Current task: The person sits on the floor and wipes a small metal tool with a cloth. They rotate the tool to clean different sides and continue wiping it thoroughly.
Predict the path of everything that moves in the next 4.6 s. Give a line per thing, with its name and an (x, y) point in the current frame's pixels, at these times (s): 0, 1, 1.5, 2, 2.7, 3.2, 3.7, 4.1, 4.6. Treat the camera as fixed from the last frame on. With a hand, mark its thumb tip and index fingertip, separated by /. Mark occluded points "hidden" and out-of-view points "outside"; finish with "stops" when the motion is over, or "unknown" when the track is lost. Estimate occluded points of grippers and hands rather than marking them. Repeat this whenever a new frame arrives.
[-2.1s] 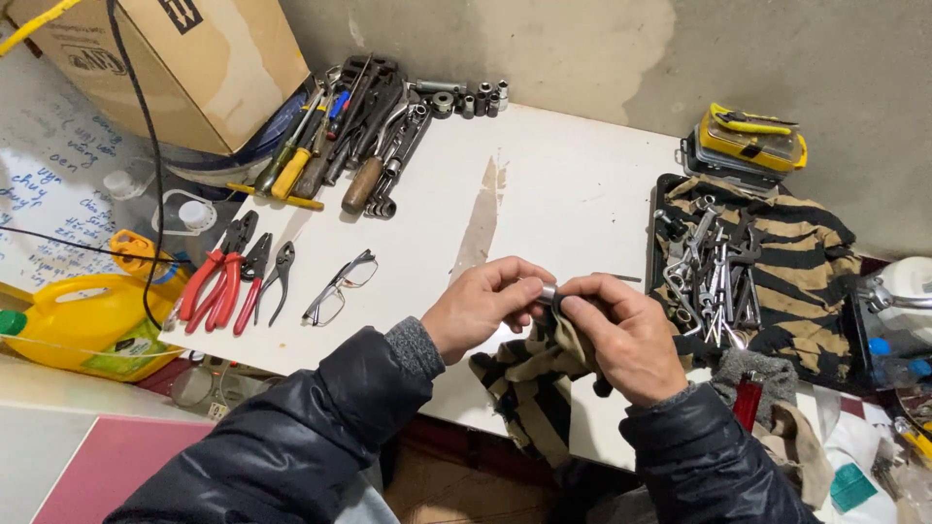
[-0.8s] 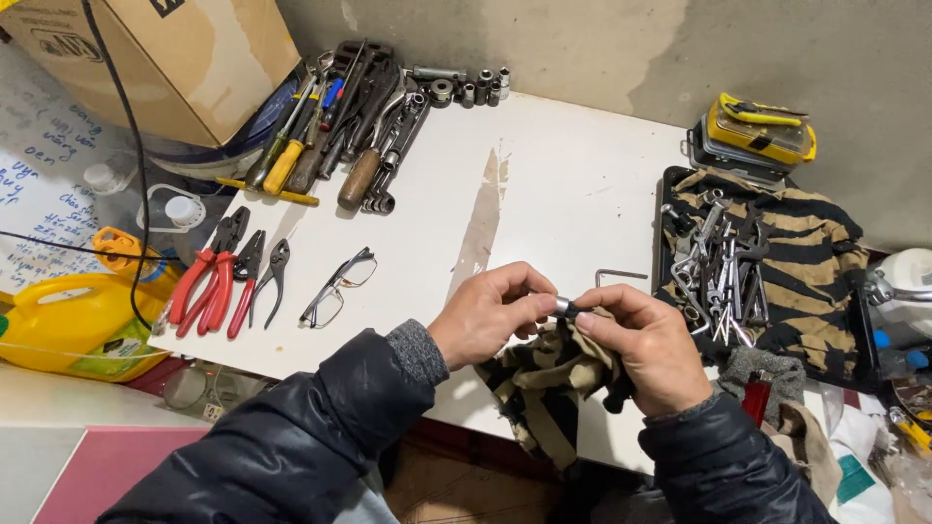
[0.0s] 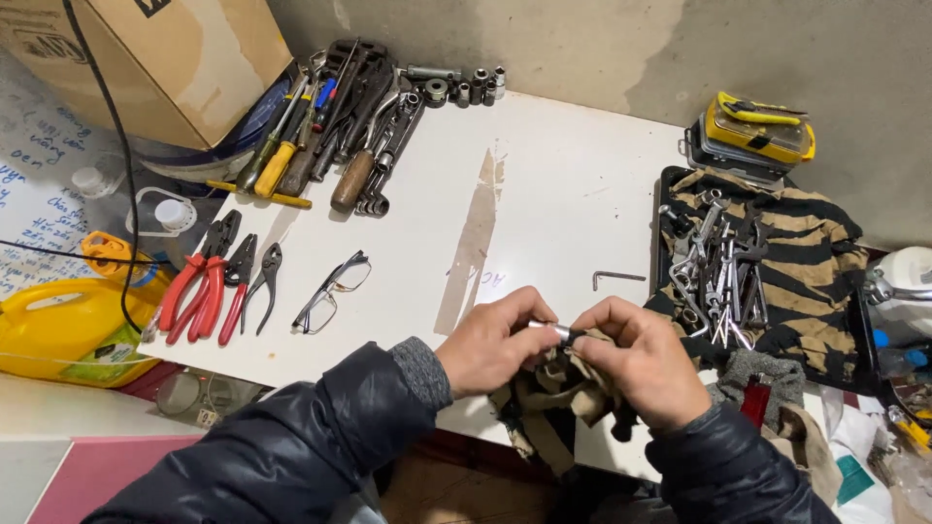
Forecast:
small silver metal socket: (555, 333) (551, 339) (550, 323) (540, 304) (546, 305) (551, 305) (552, 311) (551, 310) (555, 322)
black and tan striped rag: (559, 396) (566, 404) (541, 396) (553, 366) (551, 386) stops
left hand: (548, 336)/(546, 333) (552, 345)/(550, 341) (545, 300)/(536, 342) (530, 281)/(530, 311) (549, 313)/(541, 314) (536, 295)/(546, 307) (539, 292)/(542, 309) (538, 294)/(542, 312) (543, 310)/(546, 320)
right hand: (582, 349)/(576, 338) (584, 350)/(576, 347) (582, 332)/(575, 322) (611, 304)/(615, 285) (567, 321)/(563, 302) (588, 326)/(576, 309) (567, 333)/(576, 305) (568, 344)/(564, 325) (571, 331)/(576, 313)

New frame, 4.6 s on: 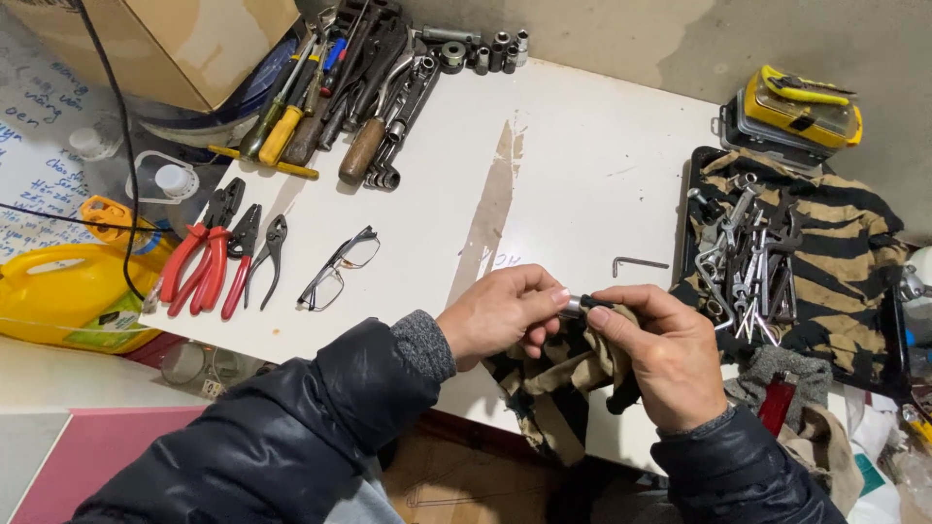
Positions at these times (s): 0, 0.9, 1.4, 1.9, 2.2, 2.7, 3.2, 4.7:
small silver metal socket: (571, 306) (572, 310) (577, 316) (582, 319) (574, 322) (569, 344) (582, 357) hidden
black and tan striped rag: (564, 373) (564, 382) (565, 382) (574, 386) (583, 393) (558, 397) (577, 394) (563, 389)
left hand: (560, 293)/(561, 303) (563, 295)/(561, 327) (569, 302)/(564, 325) (570, 315)/(563, 321) (574, 328)/(565, 325) (564, 327)/(558, 347) (573, 349)/(561, 354) (558, 304)/(562, 326)
right hand: (589, 317)/(595, 297) (597, 330)/(600, 312) (611, 339)/(610, 300) (611, 336)/(605, 322) (606, 342)/(598, 321) (599, 365)/(590, 356) (601, 371)/(597, 337) (580, 337)/(573, 308)

